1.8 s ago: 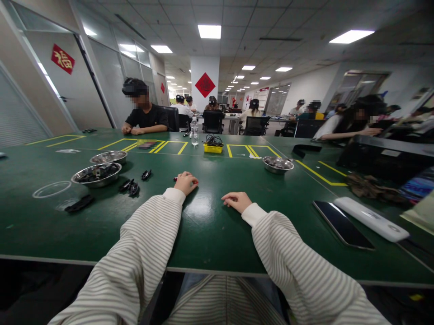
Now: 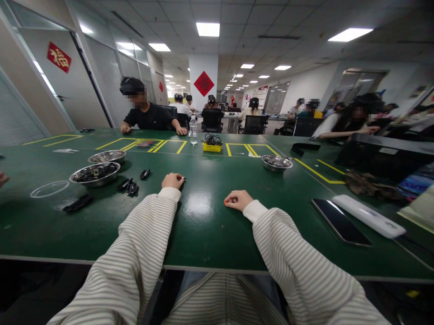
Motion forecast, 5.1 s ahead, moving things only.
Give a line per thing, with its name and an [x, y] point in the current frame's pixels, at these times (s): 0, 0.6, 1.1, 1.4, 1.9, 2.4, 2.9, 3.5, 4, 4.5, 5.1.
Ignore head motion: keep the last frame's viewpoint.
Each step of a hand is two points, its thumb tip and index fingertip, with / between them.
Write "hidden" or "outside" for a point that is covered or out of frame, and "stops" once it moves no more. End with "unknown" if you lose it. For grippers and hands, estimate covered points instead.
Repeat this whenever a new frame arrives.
small dark red and metal connector: [183, 179] [221, 196] [220, 198] [221, 198] [221, 196] [220, 196] hidden hidden hidden hidden [169, 180]
left hand: [184, 179]/[182, 179] [220, 201]/[222, 198] [219, 202]/[222, 199] [221, 201]/[220, 198] [221, 199]/[221, 196] [221, 199]/[222, 195] [215, 193]/[217, 191] [173, 179]/[172, 177] [173, 179]/[173, 178] [179, 181]/[179, 179] [213, 194]/[214, 193]

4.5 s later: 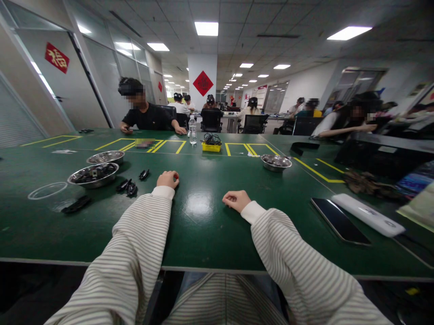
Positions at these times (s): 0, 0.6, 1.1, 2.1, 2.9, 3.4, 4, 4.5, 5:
small orange cap: hidden hidden [225, 207] hidden [222, 201] [222, 199] [222, 195] stops
small dark red and metal connector: hidden [168, 180] [168, 180] hidden [219, 200] [219, 199] stops
left hand: [178, 181]/[178, 179] [213, 194]/[213, 193] [227, 208]/[226, 204] [174, 179]/[174, 176] [218, 203]/[221, 200] [220, 202]/[221, 199] [219, 199]/[219, 197] stops

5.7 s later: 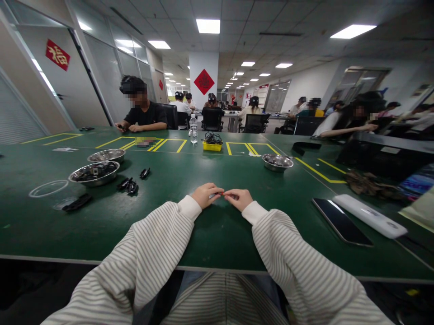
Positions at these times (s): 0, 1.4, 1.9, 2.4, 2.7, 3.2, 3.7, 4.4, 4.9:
left hand: [220, 196]/[224, 192] [176, 178]/[174, 177] [190, 177]/[190, 176] [227, 203]/[228, 201] [224, 203]/[227, 201] [225, 203]/[227, 202] [224, 203]/[223, 203] [215, 189]/[209, 189] [176, 179]/[173, 177]
right hand: [227, 197]/[223, 195] [226, 200]/[222, 200] [227, 200]/[222, 201] [230, 196]/[225, 195] [230, 196]/[226, 195] [230, 196]/[225, 196] [230, 196]/[225, 196] [229, 197]/[225, 196] [220, 203]/[219, 200]

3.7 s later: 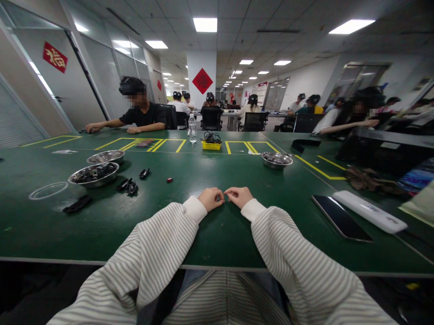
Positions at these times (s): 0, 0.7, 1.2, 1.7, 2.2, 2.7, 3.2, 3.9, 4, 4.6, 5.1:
small dark red and metal connector: [170, 180] [170, 180] [170, 180] [196, 184] [218, 198] [218, 195] [219, 195] [218, 195] [218, 195] hidden hidden
left hand: [223, 202]/[222, 202] [214, 189]/[209, 188] [175, 179]/[172, 178] [193, 186]/[198, 181] [217, 201]/[220, 194] [217, 199]/[218, 196] [218, 198]/[219, 195] [218, 199]/[219, 196] [218, 198]/[219, 196] [219, 197]/[223, 193] [183, 180]/[183, 179]
right hand: [229, 195]/[225, 194] [228, 196]/[224, 195] [219, 202]/[218, 199] [222, 201]/[220, 197] stops

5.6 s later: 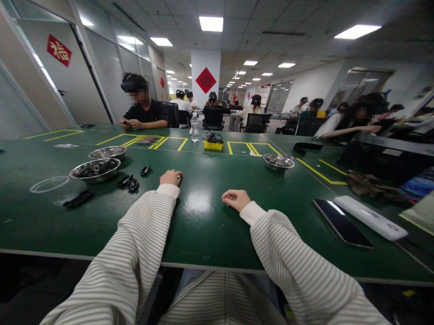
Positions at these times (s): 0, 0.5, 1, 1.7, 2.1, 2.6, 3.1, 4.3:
small orange cap: hidden hidden [181, 180] hidden hidden hidden [223, 195] [224, 197]
small dark red and metal connector: hidden hidden hidden hidden [177, 177] [177, 177] [177, 177] [221, 196]
left hand: [181, 177]/[182, 176] [185, 179]/[185, 180] [180, 181]/[182, 180] [187, 182]/[187, 182] [214, 194]/[215, 192] [223, 196]/[222, 196] [217, 188]/[216, 190] [220, 199]/[221, 196]

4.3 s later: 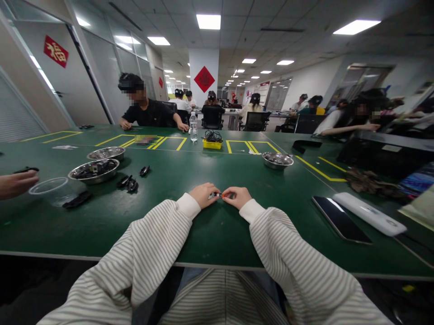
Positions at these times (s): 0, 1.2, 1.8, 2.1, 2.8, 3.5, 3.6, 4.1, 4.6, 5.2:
small orange cap: [222, 196] [223, 192] [222, 193] [224, 192] hidden hidden hidden hidden [228, 204] [227, 205]
small dark red and metal connector: [219, 195] [219, 192] [218, 193] hidden hidden hidden hidden hidden [175, 177] [175, 177]
left hand: [219, 198]/[220, 195] [219, 195]/[219, 192] [219, 196]/[220, 192] [219, 195]/[223, 191] [181, 176]/[181, 174] [180, 177]/[181, 177] [180, 178]/[182, 178] [189, 180]/[189, 179] [230, 207]/[226, 204] [177, 176]/[174, 172]
right hand: [224, 199]/[223, 197] [224, 195]/[222, 191] [223, 195]/[222, 193] [225, 193]/[222, 192] [228, 194]/[222, 193] [226, 196]/[221, 196] [226, 196]/[221, 195] [226, 196]/[221, 196] [231, 190]/[226, 189] [228, 208]/[226, 200]

